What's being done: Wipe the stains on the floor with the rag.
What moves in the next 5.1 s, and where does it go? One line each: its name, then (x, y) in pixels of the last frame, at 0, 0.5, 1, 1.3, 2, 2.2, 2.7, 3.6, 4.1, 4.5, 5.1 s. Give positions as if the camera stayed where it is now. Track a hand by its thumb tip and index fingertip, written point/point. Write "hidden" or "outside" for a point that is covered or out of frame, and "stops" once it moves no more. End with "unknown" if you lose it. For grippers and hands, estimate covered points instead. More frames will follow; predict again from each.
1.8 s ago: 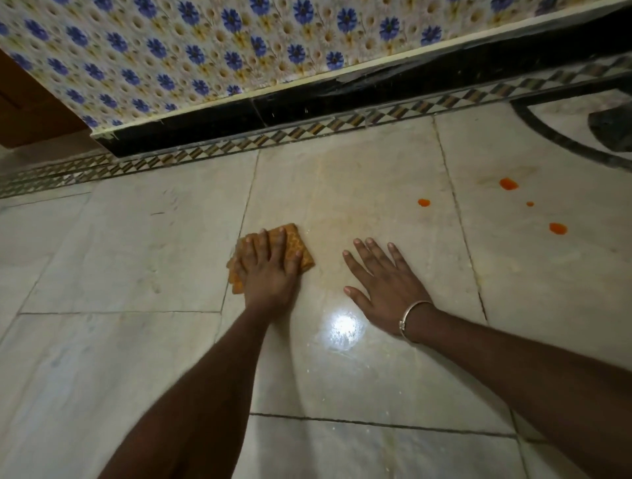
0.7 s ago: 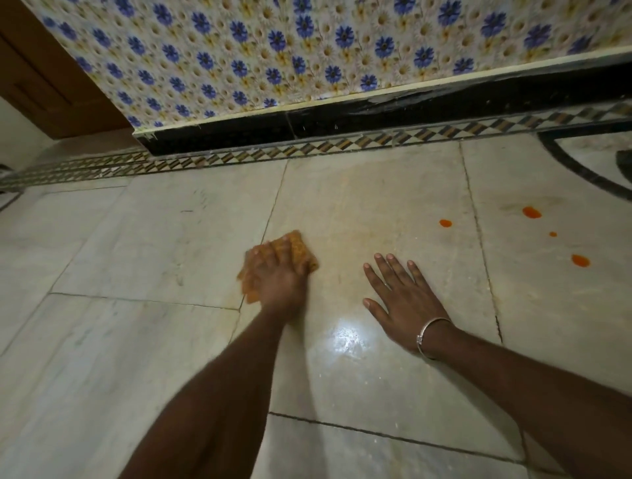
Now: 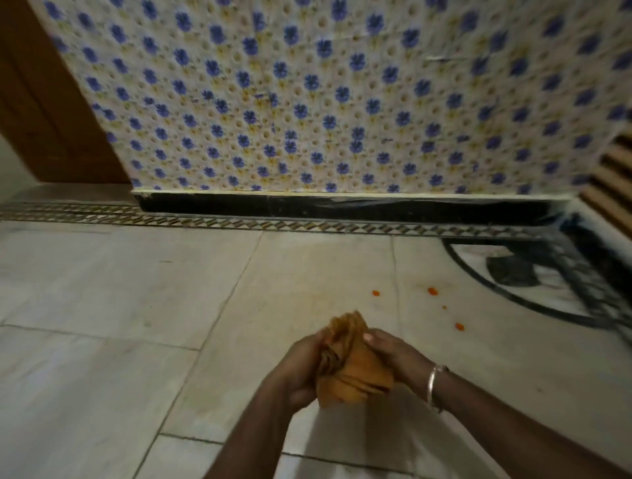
orange patterned rag: (353, 361) (441, 381) (505, 373) (522, 376) (511, 356) (472, 315) (483, 328) (517, 363) (526, 281) (463, 286) (444, 292)
left hand: (340, 324)/(362, 342) (438, 360)/(425, 343) (495, 328)/(486, 330) (546, 398)/(546, 364) (550, 381)/(531, 346) (495, 334)/(485, 307) (514, 348)/(497, 317) (491, 324)/(521, 347) (524, 261)/(506, 269) (445, 273)/(442, 267) (448, 290)/(439, 266)
right hand: (359, 334)/(351, 338) (449, 353)/(452, 360) (540, 353)/(537, 366) (570, 393)/(584, 377) (560, 393)/(569, 368) (559, 394)/(569, 370) (559, 394)/(569, 371) (557, 368)/(555, 367) (544, 265)/(547, 261) (486, 275)/(489, 273) (479, 310)/(486, 293)

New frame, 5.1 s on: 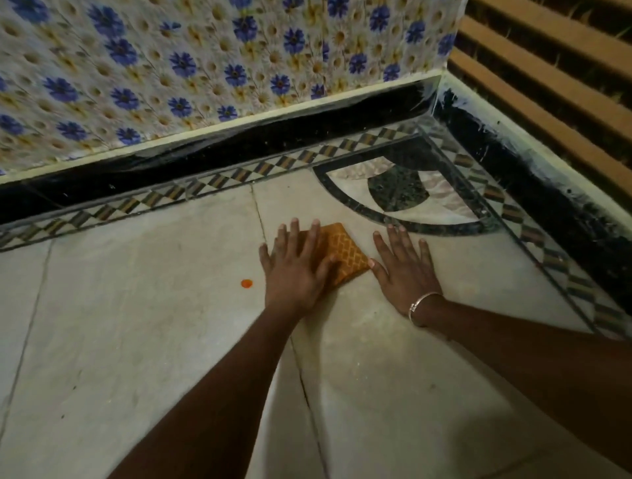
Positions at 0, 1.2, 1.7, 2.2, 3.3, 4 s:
orange patterned rag: (328, 257) (337, 268) (244, 253) (302, 328) (219, 288) (268, 232)
left hand: (332, 255)/(314, 221) (377, 281)/(352, 243) (264, 258)/(252, 233) (322, 325)/(309, 314) (254, 278)/(224, 254) (302, 231)/(283, 204)
right hand: (373, 260)/(378, 232) (383, 261)/(381, 232) (382, 261)/(381, 234) (382, 261)/(381, 235) (348, 281)/(344, 250) (364, 271)/(377, 243)

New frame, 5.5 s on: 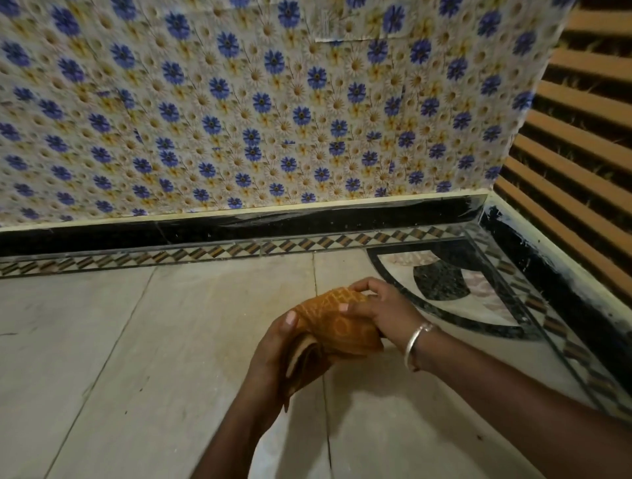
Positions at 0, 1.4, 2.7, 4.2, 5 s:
orange patterned rag: (328, 334) (295, 300) (332, 265) (325, 300) (331, 311)
left hand: (297, 306)/(316, 311) (246, 190)/(257, 212) (340, 306)/(314, 251) (308, 299)/(297, 266) (289, 272)/(275, 267)
right hand: (339, 304)/(344, 290) (328, 290)/(305, 239) (334, 251)/(338, 217) (351, 302)/(349, 268) (346, 271)/(352, 254)

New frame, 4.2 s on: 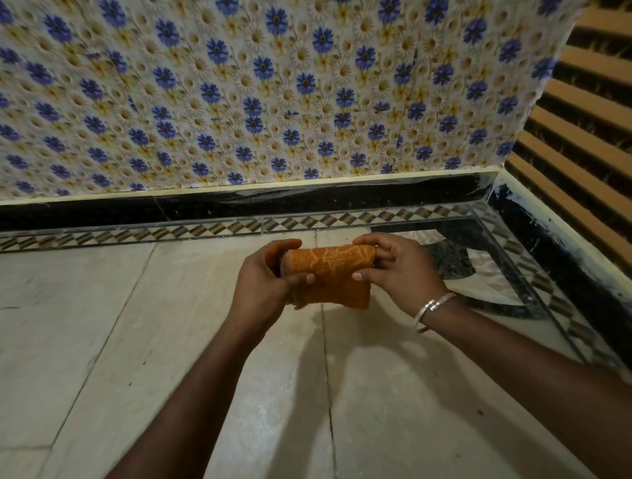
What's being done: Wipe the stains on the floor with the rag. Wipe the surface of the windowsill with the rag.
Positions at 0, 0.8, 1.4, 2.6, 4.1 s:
orange patterned rag: (329, 275) (335, 287) (336, 287) outside outside
left hand: (312, 274)/(301, 240) (292, 246)/(278, 241) (307, 278)/(312, 263) unknown
right hand: (356, 277)/(354, 242) (351, 245)/(358, 229) (360, 271)/(347, 258) outside outside

